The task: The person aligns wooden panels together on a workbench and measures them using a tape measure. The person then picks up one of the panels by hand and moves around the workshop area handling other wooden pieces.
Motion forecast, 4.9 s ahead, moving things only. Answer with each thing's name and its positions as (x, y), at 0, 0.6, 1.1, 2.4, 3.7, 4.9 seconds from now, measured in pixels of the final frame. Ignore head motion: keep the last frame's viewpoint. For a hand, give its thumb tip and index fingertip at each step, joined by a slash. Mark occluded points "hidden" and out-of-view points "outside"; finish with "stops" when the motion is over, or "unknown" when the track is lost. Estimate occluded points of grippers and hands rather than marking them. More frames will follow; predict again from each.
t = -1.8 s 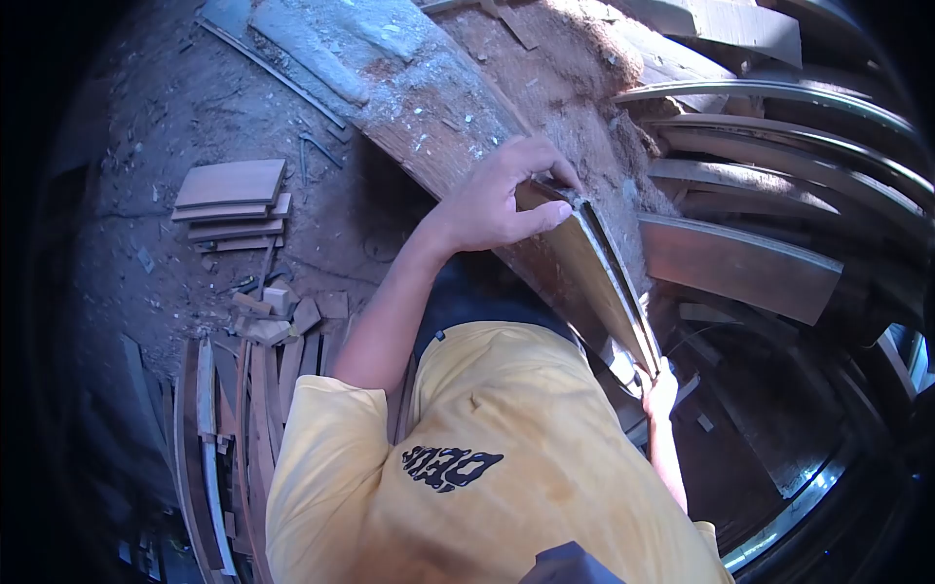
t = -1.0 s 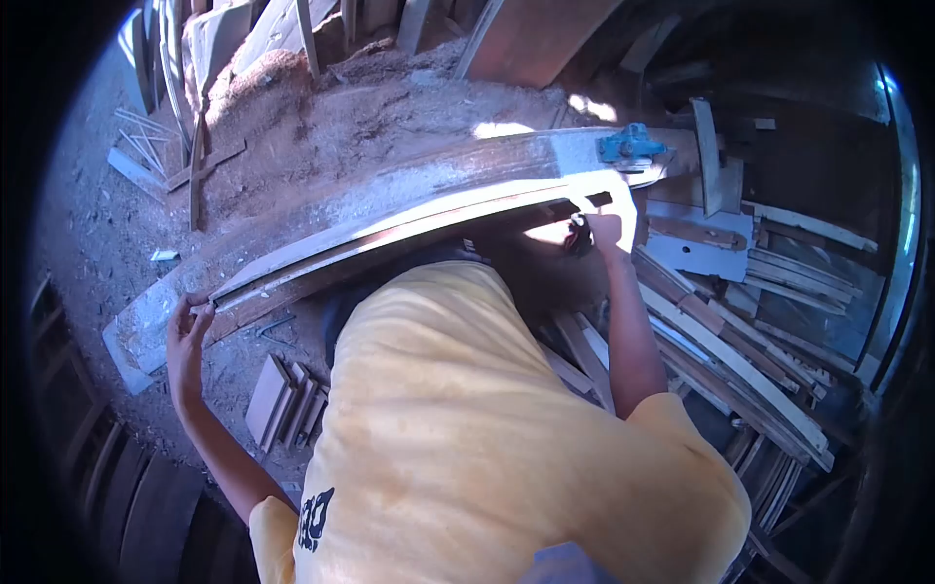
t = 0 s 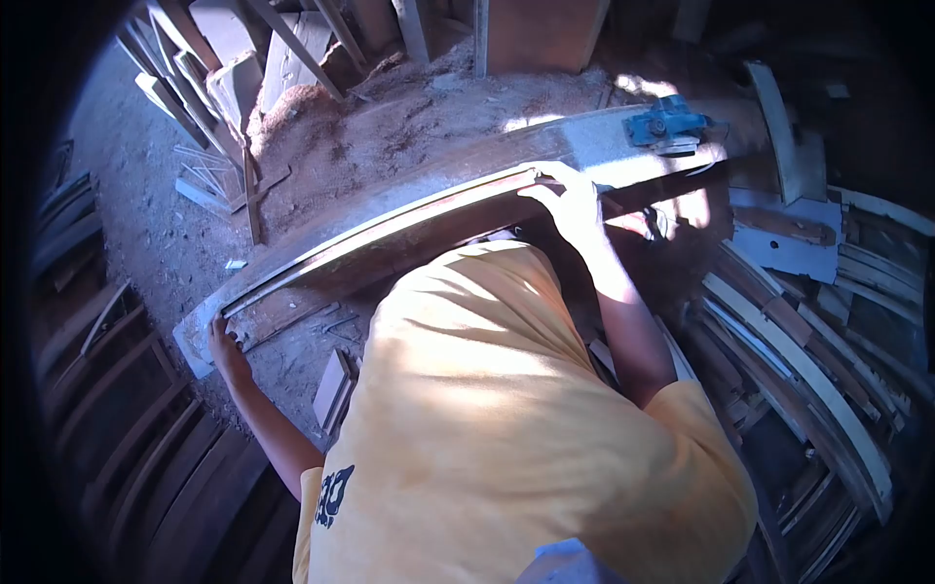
stacked pair of wooden panels: (377, 242) (302, 260) (260, 270) (220, 419) (202, 470) (270, 361)
left hand: (215, 319)/(220, 310) (199, 328)/(206, 323) (197, 325)/(207, 323) (220, 342)/(207, 337) (351, 378)/(347, 372) (525, 370)/(522, 367)
right hand: (527, 191)/(531, 172) (346, 266)/(344, 221) (233, 315)/(214, 281) (396, 266)/(393, 242) (265, 330)/(259, 317) (248, 321)/(222, 309)

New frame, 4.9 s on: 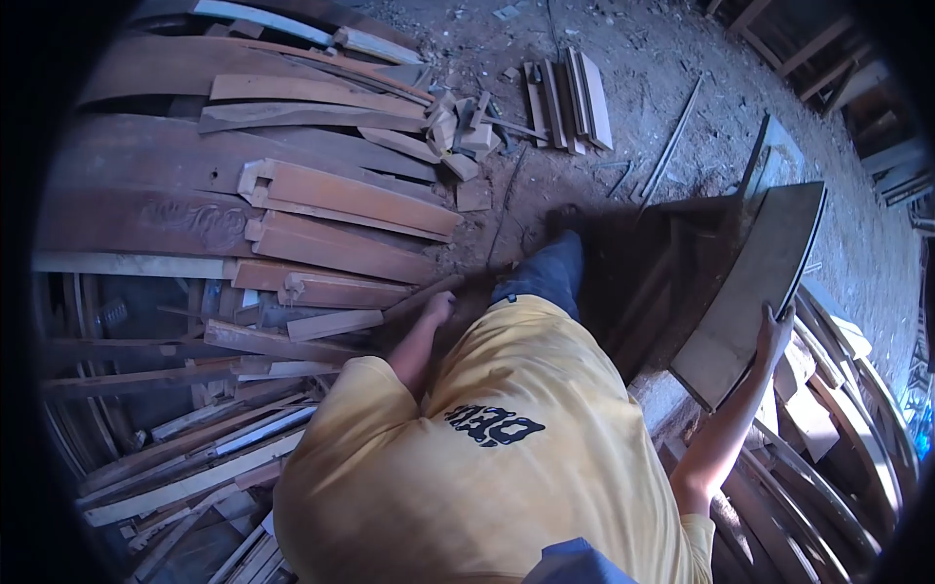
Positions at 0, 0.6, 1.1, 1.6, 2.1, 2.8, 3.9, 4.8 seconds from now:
stacked pair of wooden panels: (752, 292) (746, 312) (702, 348) (705, 346) (693, 353) stops
left hand: (453, 304)/(455, 301) (452, 195)/(458, 188) (388, 351)/(387, 346) (376, 356)/(369, 355) (241, 328)/(239, 329) (140, 314)/(136, 317) (427, 277)/(426, 271) (385, 358)/(383, 351)
right hand: (768, 304)/(788, 301) (757, 329)/(766, 322) (683, 360)/(698, 360) (649, 363)/(680, 365) (509, 322)/(529, 302) (442, 356)/(450, 328) (488, 440)/(496, 434) (522, 410)/(536, 399)

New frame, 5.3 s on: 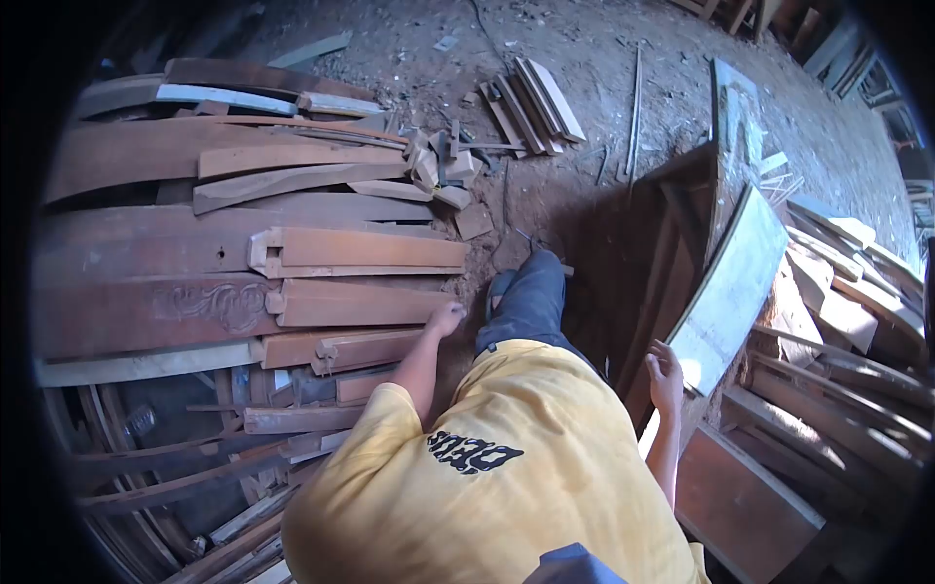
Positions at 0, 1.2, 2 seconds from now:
left hand: (465, 310)/(461, 307) (497, 93)/(489, 90) (482, 148)/(471, 144)
right hand: (649, 357)/(656, 343) (699, 157)/(721, 167) (695, 169)/(724, 170)

